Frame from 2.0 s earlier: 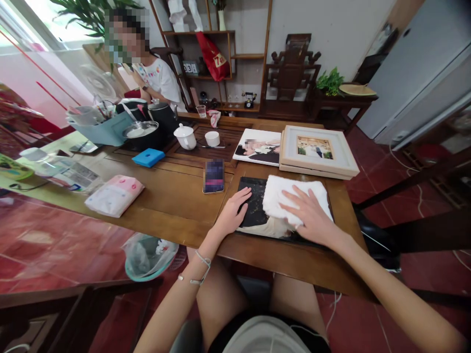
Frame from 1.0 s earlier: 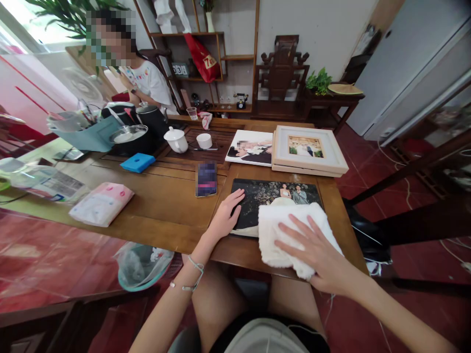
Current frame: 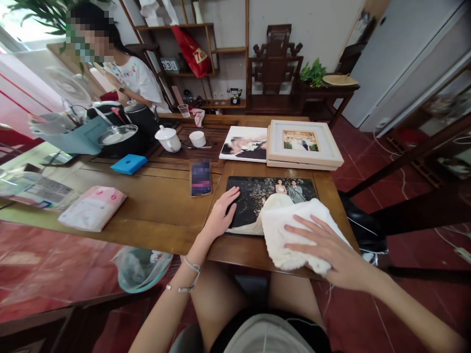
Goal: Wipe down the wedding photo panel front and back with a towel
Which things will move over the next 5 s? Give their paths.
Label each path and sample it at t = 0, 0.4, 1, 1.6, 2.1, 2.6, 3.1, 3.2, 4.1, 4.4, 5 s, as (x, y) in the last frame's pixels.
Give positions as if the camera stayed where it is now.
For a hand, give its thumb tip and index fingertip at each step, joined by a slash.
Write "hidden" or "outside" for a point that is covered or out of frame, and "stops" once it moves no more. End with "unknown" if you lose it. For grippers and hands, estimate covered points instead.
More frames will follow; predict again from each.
white folded towel: (302, 233) (298, 178) (292, 215) (282, 212) (274, 181) (262, 229) (268, 180) (256, 176) (286, 219) (282, 192) (272, 229)
right hand: (314, 257)/(285, 245) (294, 189)/(286, 185) (304, 238)/(275, 227) (291, 239)/(263, 220) (274, 201)/(258, 188) (257, 262)/(239, 236) (258, 192)/(250, 183) (248, 189)/(240, 181) (293, 246)/(267, 227) (285, 214)/(266, 200) (283, 258)/(251, 238)

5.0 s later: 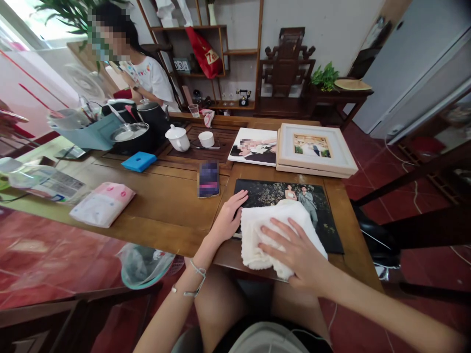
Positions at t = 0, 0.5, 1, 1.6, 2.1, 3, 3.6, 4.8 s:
white folded towel: (281, 236) (296, 212) (293, 194) (292, 235) (316, 197) (321, 206) (313, 186) (283, 238)
right hand: (292, 268)/(259, 244) (304, 231)/(280, 213) (298, 216)/(278, 201) (308, 265)/(271, 244) (318, 219)/(300, 206) (327, 231)/(306, 219) (314, 205)/(298, 193) (292, 272)/(261, 249)

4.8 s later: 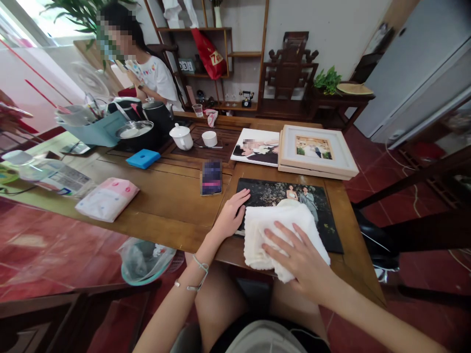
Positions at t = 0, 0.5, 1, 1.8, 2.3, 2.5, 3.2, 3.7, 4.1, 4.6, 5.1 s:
white folded towel: (284, 236) (280, 209) (296, 196) (312, 192) (274, 202) (285, 225) (283, 206) (323, 194) (316, 206) (314, 196) (287, 230)
right hand: (293, 270)/(263, 246) (272, 232)/(258, 212) (290, 213)/(277, 199) (304, 205)/(292, 191) (270, 224)/(253, 208) (296, 252)/(266, 233) (282, 229)/(264, 212) (323, 214)/(306, 200) (312, 229)/(294, 212) (313, 214)/(296, 200) (297, 256)/(269, 239)

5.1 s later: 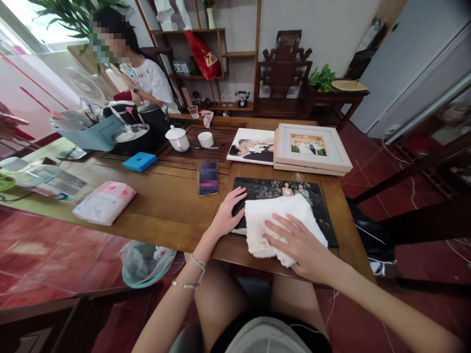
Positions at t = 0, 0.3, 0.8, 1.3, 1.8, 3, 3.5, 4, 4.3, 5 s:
white folded towel: (283, 227) (303, 193) (280, 223) (302, 190) (284, 200) (313, 207) (305, 191) (305, 233) (298, 200) (285, 223)
right hand: (294, 252)/(265, 236) (306, 212)/(287, 199) (287, 249)/(262, 232) (292, 205)/(282, 191) (279, 219)/(266, 203) (305, 226)/(290, 213) (294, 207)/(285, 192) (304, 255)/(279, 235) (291, 216)/(277, 202) (282, 242)/(261, 224)

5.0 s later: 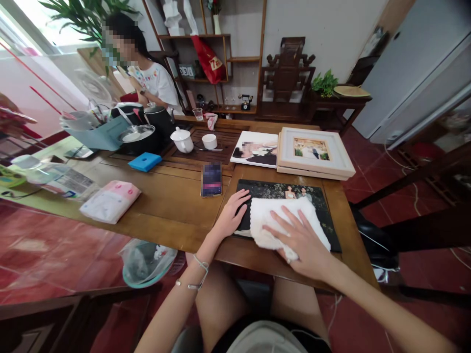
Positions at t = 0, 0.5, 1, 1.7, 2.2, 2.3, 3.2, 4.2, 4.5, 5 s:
white folded towel: (288, 226) (320, 212) (289, 209) (301, 204) (260, 182) (270, 184) (289, 204) (306, 193) (282, 232) (318, 205)
right hand: (284, 245)/(264, 226) (308, 227)/(297, 212) (277, 227)/(265, 211) (286, 214)/(280, 208) (248, 191)/(244, 186) (259, 194)/(255, 188) (282, 223)/(271, 213) (295, 209)/(286, 196) (291, 260)/(263, 241) (308, 220)/(296, 206)

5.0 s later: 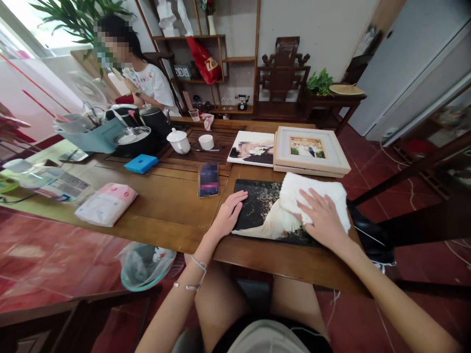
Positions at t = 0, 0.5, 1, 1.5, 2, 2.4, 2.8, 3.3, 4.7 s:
white folded towel: (314, 202) (312, 220) (269, 221) (316, 211) (308, 205) (295, 195) (255, 194) (315, 203) (283, 227)
left hand: (243, 202)/(250, 197) (242, 203)/(251, 197) (242, 202)/(250, 199) (242, 202)/(250, 198) (242, 202)/(250, 198) (242, 203)/(249, 195) (225, 193)/(229, 183) (242, 203)/(243, 193) (242, 205)/(247, 197)
right hand: (305, 217)/(293, 204) (305, 242)/(289, 222) (256, 241)/(245, 221) (297, 219)/(287, 208) (293, 214)/(284, 204) (279, 204)/(273, 195) (246, 215)/(235, 202) (311, 222)/(294, 209) (287, 250)/(264, 237)

